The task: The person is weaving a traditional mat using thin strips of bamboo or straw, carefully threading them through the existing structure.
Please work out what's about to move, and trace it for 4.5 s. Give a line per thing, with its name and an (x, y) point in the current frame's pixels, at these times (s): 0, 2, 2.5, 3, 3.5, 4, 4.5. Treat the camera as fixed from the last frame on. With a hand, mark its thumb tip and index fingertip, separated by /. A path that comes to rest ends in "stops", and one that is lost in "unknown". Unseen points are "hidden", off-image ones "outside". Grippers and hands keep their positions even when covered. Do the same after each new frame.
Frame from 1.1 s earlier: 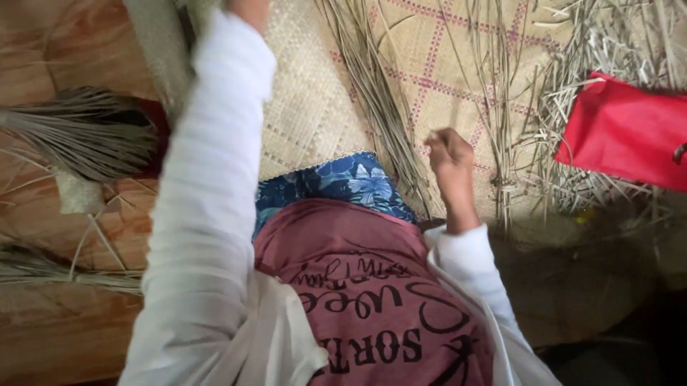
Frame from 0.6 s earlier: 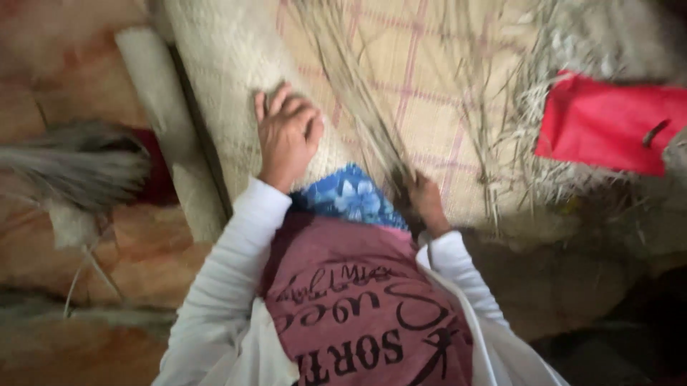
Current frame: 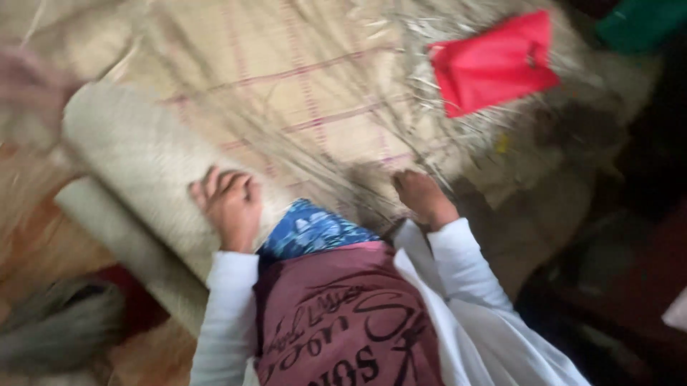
flat bamboo scraper stick: hidden hidden hidden hidden (323, 164) (336, 91) (323, 97)
single thin straw strip: hidden hidden hidden hidden (285, 210) (276, 167) (239, 167)
left hand: (254, 182)/(252, 181) (238, 193)/(239, 192) (229, 194)/(232, 193) (217, 202)/(220, 205) (282, 228)/(281, 210) (241, 260)/(245, 252) (219, 234)/(221, 235)

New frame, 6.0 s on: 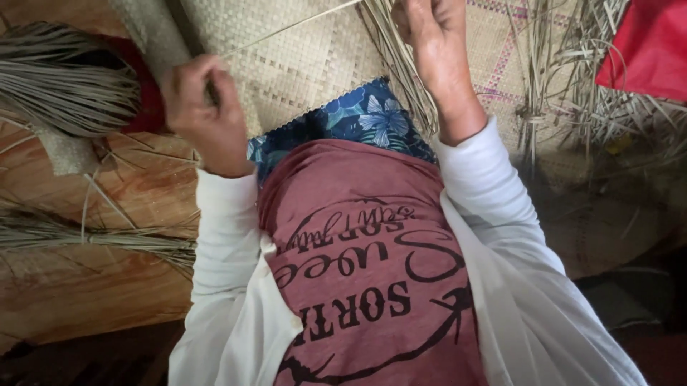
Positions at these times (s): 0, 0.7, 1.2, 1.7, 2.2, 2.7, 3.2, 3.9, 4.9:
flat bamboo scraper stick: hidden outside (332, 21) (372, 47) (338, 40) (383, 48) (343, 60) (342, 65) (344, 80)
single thin straw strip: (301, 23) (393, 7) (360, 14) (353, 54) (368, 11) (356, 67) (368, 46) (374, 39) (345, 98)
left hand: (216, 66)/(222, 60) (327, 42)/(330, 31) (336, 56)/(335, 57) (323, 72)/(331, 77) (332, 64)/(340, 66) (313, 85)/(322, 97) (335, 93)/(345, 89) (342, 96)/(351, 104) (318, 113)/(327, 121)
right hand: outside/(403, 21) (363, 18)/(353, 12) (347, 45)/(340, 62) (382, 37)/(372, 66) (351, 59)/(353, 81) (394, 48)/(379, 78) (354, 79)/(355, 98) (358, 85)/(360, 106) (357, 91)/(356, 105)

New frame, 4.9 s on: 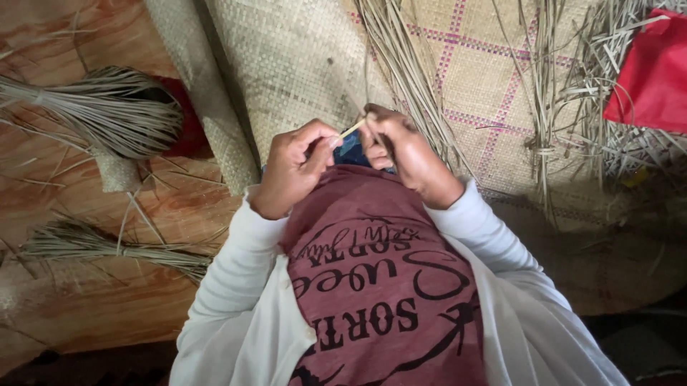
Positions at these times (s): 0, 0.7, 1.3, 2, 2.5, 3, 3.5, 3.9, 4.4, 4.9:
flat bamboo scraper stick: (356, 110) (361, 109) (374, 105) (361, 108) (370, 105) (361, 106) (379, 100) (419, 112) (394, 100) (348, 126)
single thin straw strip: (356, 125) (362, 121) (362, 119) (352, 127) (356, 124) (354, 127) (360, 121) (330, 89) (344, 109) (332, 135)
left hand: (332, 138)/(340, 145) (342, 132)/(350, 137) (332, 138)/(340, 143) (322, 146)/(329, 151) (324, 141)/(334, 145) (334, 140)/(341, 147) (326, 140)/(335, 145) (307, 129)/(313, 129) (334, 133)/(342, 136) (332, 133)/(340, 138)
right hand: (368, 120)/(367, 131) (369, 120)/(365, 128) (379, 117)/(373, 120) (370, 114)/(370, 131) (377, 112)/(375, 127) (367, 117)/(372, 135) (382, 111)/(372, 120) (416, 113)/(390, 100) (393, 107)/(375, 73) (359, 140)/(343, 107)

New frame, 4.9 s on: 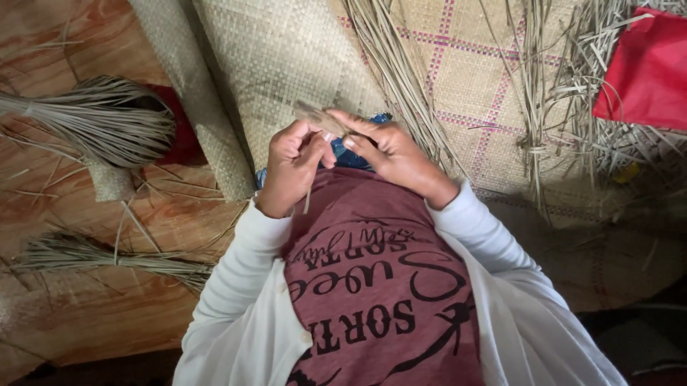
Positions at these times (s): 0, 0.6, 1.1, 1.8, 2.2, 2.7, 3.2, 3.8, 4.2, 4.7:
flat bamboo scraper stick: (341, 128) (427, 88) (349, 120) (342, 137) (364, 90) (341, 127) (490, 57) (395, 119) (526, 92) outside
single thin straw strip: (325, 137) (331, 116) (339, 136) (337, 106) (341, 119) (348, 115) (334, 92) (373, 121) (416, 111) (488, 106)
left hand: (326, 135)/(333, 140) (319, 151)/(323, 154) (330, 142)/(335, 150) (324, 136)/(331, 139) (330, 144)/(335, 148) (329, 142)/(336, 146) (311, 137)/(318, 139) (359, 139)/(366, 139) (321, 148)/(332, 145) (241, 150)/(243, 139)
right hand: (352, 142)/(336, 110) (419, 87)/(412, 60) (355, 123)/(348, 138) (362, 144)/(341, 116) (374, 110)/(367, 92) (342, 131)/(342, 139) (485, 67)/(465, 92) (372, 123)/(374, 133) (485, 69)/(478, 81) outside

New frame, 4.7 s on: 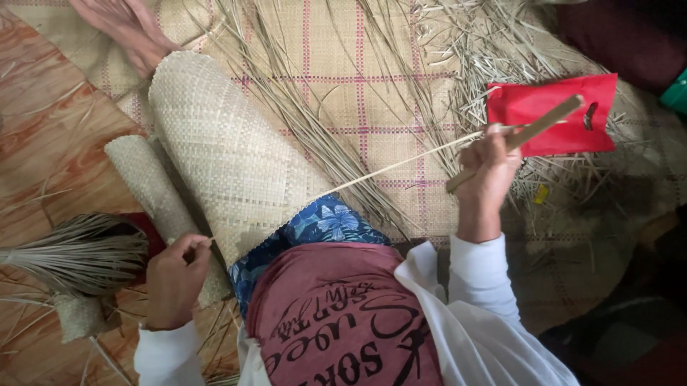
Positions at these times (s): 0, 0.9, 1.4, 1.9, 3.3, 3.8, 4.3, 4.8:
flat bamboo scraper stick: (517, 139) outside (310, 232) (352, 190) (393, 174) (322, 183) (361, 182) (309, 205)
single thin straw strip: (381, 170) (439, 198) (434, 204) (452, 202) (315, 156) (342, 158) (325, 195) (281, 230)
left hand: (203, 248)/(204, 240) (198, 254)/(199, 249) (267, 244)/(272, 242) (315, 208)/(289, 177) (284, 200)/(286, 195) (315, 194)/(319, 197) (269, 216)/(279, 224) (199, 282)/(197, 251)
right hand: (492, 127)/(495, 133) outside (316, 233)/(316, 225) (341, 203)/(341, 202) (394, 173)/(385, 175) (327, 189)/(329, 205) (372, 172)/(365, 199) (319, 213)/(324, 222)

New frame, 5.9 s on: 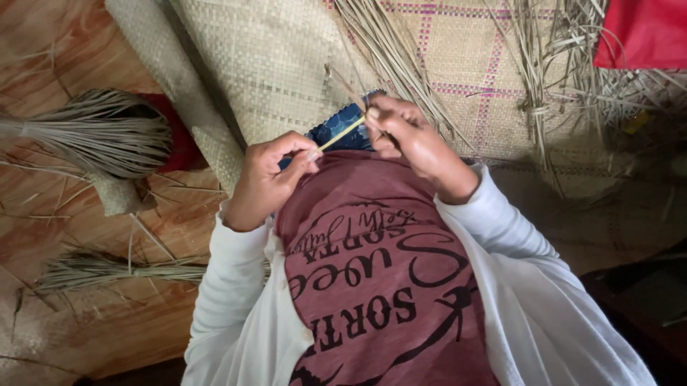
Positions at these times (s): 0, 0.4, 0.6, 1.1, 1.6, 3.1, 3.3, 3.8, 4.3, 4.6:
flat bamboo scraper stick: (360, 105) (372, 85) (379, 86) (364, 81) (363, 90) (356, 96) (379, 78) (365, 74) (374, 83) (377, 87)
single thin straw strip: (343, 133) (354, 86) (337, 99) (331, 73) (333, 90) (323, 65) (328, 99) (362, 77) (397, 48) (383, 75)
left hand: (316, 149)/(323, 151) (345, 111)/(349, 105) (334, 96)/(339, 87) (333, 95)/(334, 88) (335, 101)/(337, 97) (318, 47)/(318, 44) (293, 26)/(294, 23) (355, 89)/(361, 84) (359, 100)/(367, 94) (360, 99)/(370, 105)
right hand: (372, 111)/(371, 127) (374, 106)/(376, 111) (365, 99)/(358, 97) (341, 101)/(338, 105) (341, 103)/(342, 116) (344, 123)/(341, 121) (371, 86)/(367, 97) (369, 87)/(367, 99) (378, 90)/(377, 115) (379, 85)/(382, 115)

